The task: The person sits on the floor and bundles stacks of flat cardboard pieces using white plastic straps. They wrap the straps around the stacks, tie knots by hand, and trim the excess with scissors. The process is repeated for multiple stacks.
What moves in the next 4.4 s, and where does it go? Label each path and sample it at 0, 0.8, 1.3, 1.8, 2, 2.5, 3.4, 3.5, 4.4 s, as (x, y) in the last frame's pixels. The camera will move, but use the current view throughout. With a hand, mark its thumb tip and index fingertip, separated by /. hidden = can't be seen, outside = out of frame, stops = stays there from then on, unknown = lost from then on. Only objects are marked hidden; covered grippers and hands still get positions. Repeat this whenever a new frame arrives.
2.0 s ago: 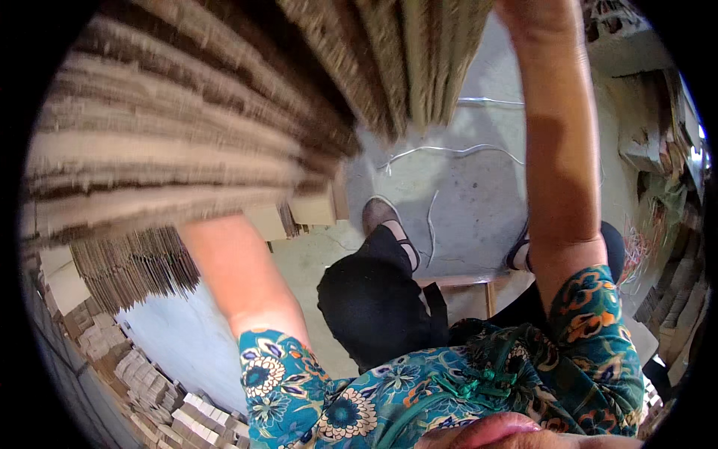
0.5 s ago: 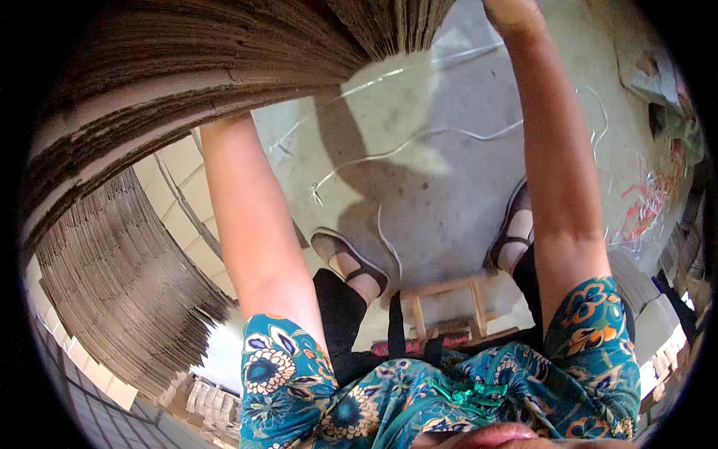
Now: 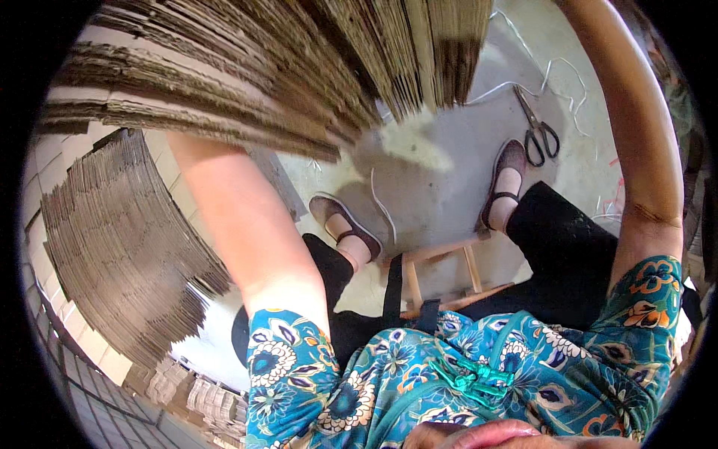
stack of flat cardboard pieces: (303, 62) (398, 72) (389, 66) (387, 56) (385, 53) (384, 57) stops

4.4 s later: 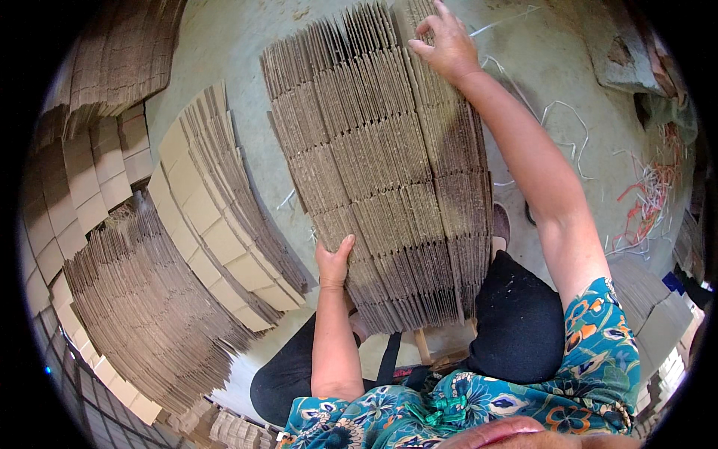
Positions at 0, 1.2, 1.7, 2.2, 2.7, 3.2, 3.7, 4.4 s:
right hand: (415, 41)/(423, 32) (388, 48)/(403, 41) (367, 48)/(391, 43) (360, 50)/(380, 36) (360, 54)/(374, 43) (355, 49)/(363, 38) (328, 63)/(349, 41) (322, 68)/(344, 54)

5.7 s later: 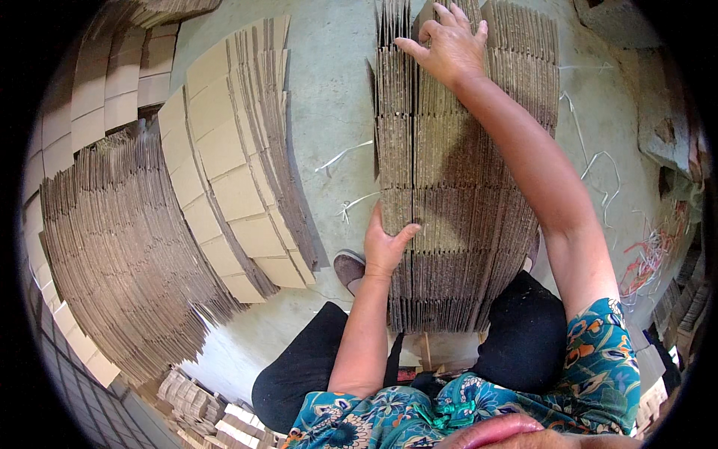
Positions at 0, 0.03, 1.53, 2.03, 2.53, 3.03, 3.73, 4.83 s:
stack of flat cardboard pieces: (460, 168) (459, 168) (463, 174) (459, 182) (430, 180) (426, 183) (426, 176) (427, 209)
white plastic strap: (346, 154) (346, 154) (346, 154) (346, 154) (346, 154) (346, 154) (482, 122) (496, 164)
flat cardboard sheet: (374, 123) (373, 124) (210, 121) (225, 179) stops
left hand: (419, 225)/(385, 198) (420, 225)/(385, 198) (240, 209)/(212, 188) (400, 186)/(374, 174) (390, 201)/(373, 191) (424, 193)/(389, 174) (491, 223)/(490, 195) (339, 215)/(316, 198)
right hand: (410, 41)/(431, 39) (409, 41)/(431, 39) (421, 41)/(430, 30) (486, 60)/(498, 42) (484, 173)/(501, 142) (471, 160)/(486, 140) (495, 124)/(494, 123) (507, 152)/(486, 140)

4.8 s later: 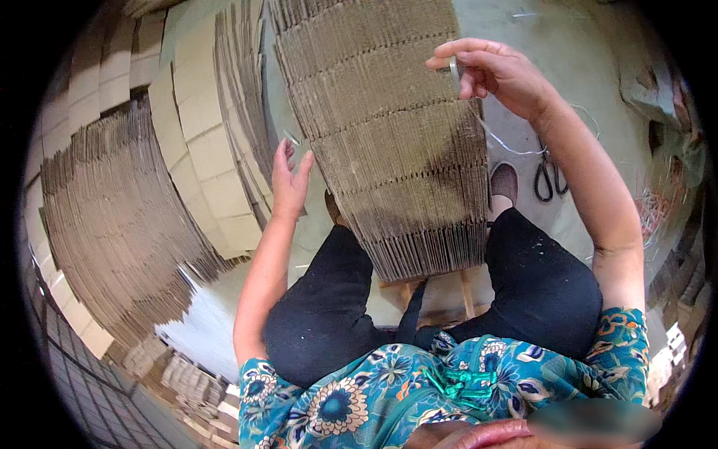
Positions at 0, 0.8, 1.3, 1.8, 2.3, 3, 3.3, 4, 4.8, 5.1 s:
white plastic strap: (454, 76) (423, 76) (447, 75) (447, 75) (417, 79) (399, 82) (443, 72) (435, 73) (357, 93) (442, 72)
left hand: (308, 153)/(289, 141) (319, 128)/(315, 124) (310, 128)/(310, 125) (288, 139)/(291, 143) (312, 117)/(320, 120) (324, 109)/(326, 95) (317, 107)/(324, 98) (313, 104)/(325, 100) (325, 105)/(334, 106) (300, 96)/(314, 99)
right hand: (463, 61)/(441, 54) (325, 105)/(326, 102) (322, 102)/(327, 97) (332, 105)/(331, 98) (315, 99)/(314, 96) (293, 104)/(294, 96) (314, 105)/(312, 95) (348, 97)/(357, 89) (352, 93)/(362, 84) (316, 97)/(329, 101)

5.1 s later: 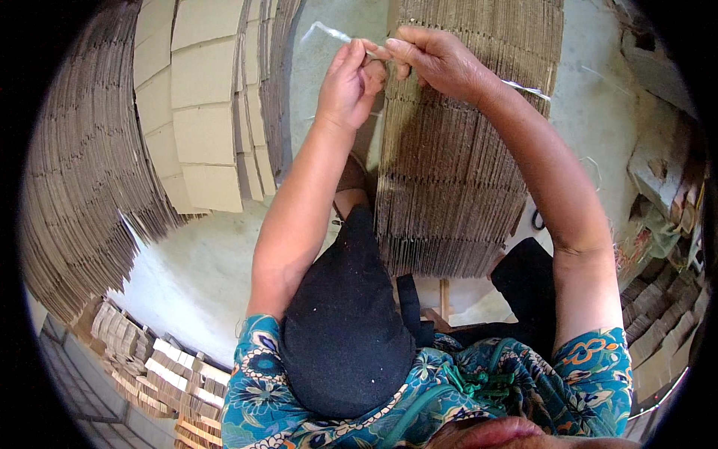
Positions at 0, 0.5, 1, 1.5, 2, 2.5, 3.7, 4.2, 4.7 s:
white plastic strap: (516, 86) (409, 63) (392, 58) (417, 63) (414, 68) (515, 86) (475, 69) stops
white plastic strap: (590, 163) (590, 163) (590, 163) (590, 163) (590, 163) (590, 163) (547, 175) (546, 163) (574, 202)
left hand: (358, 40)/(374, 50) (394, 56)/(393, 55) (396, 56)/(394, 47) (395, 56)/(404, 67) (398, 58)/(396, 52) (394, 56)/(391, 55) (355, 116)/(351, 108) (326, 113)/(329, 112) (348, 130)/(354, 130)
right hand: (389, 50)/(395, 60) (422, 57)/(432, 56) (349, 24)/(372, 27) (409, 33)/(420, 32) (411, 46)/(401, 33) (413, 51)/(400, 38) (517, 175)/(524, 167) (523, 163)/(524, 165) (550, 179)/(535, 177)

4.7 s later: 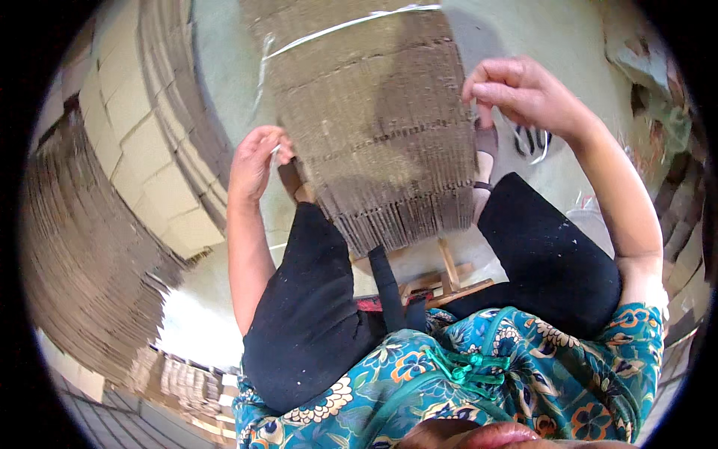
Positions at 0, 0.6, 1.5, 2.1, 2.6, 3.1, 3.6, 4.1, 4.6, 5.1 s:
white plastic strap: (469, 107) (403, 127) (408, 94) (379, 120) (371, 126) (380, 162) (369, 114) (365, 100) (367, 99) (401, 88)
small knotted strap scrap: hidden hidden (262, 114) (256, 118) (279, 131) (274, 116) (270, 101) stops
left hand: (274, 134)/(282, 131) (266, 126)/(268, 118) (291, 116)/(302, 115) (283, 112)/(288, 109) (295, 116)/(298, 116) (278, 115)/(284, 112) (285, 118)/(291, 114) (292, 121)/(295, 109) (286, 126)/(304, 113) (280, 117)/(295, 106)
right hand: (479, 94)/(464, 99) (360, 127)/(360, 120) (290, 112)/(295, 116) (292, 100)/(297, 97) (324, 49)/(326, 48) (264, 89)/(276, 111) (177, 240)/(206, 215) (178, 184)/(202, 169) (185, 224)/(192, 213) (278, 114)/(277, 105)

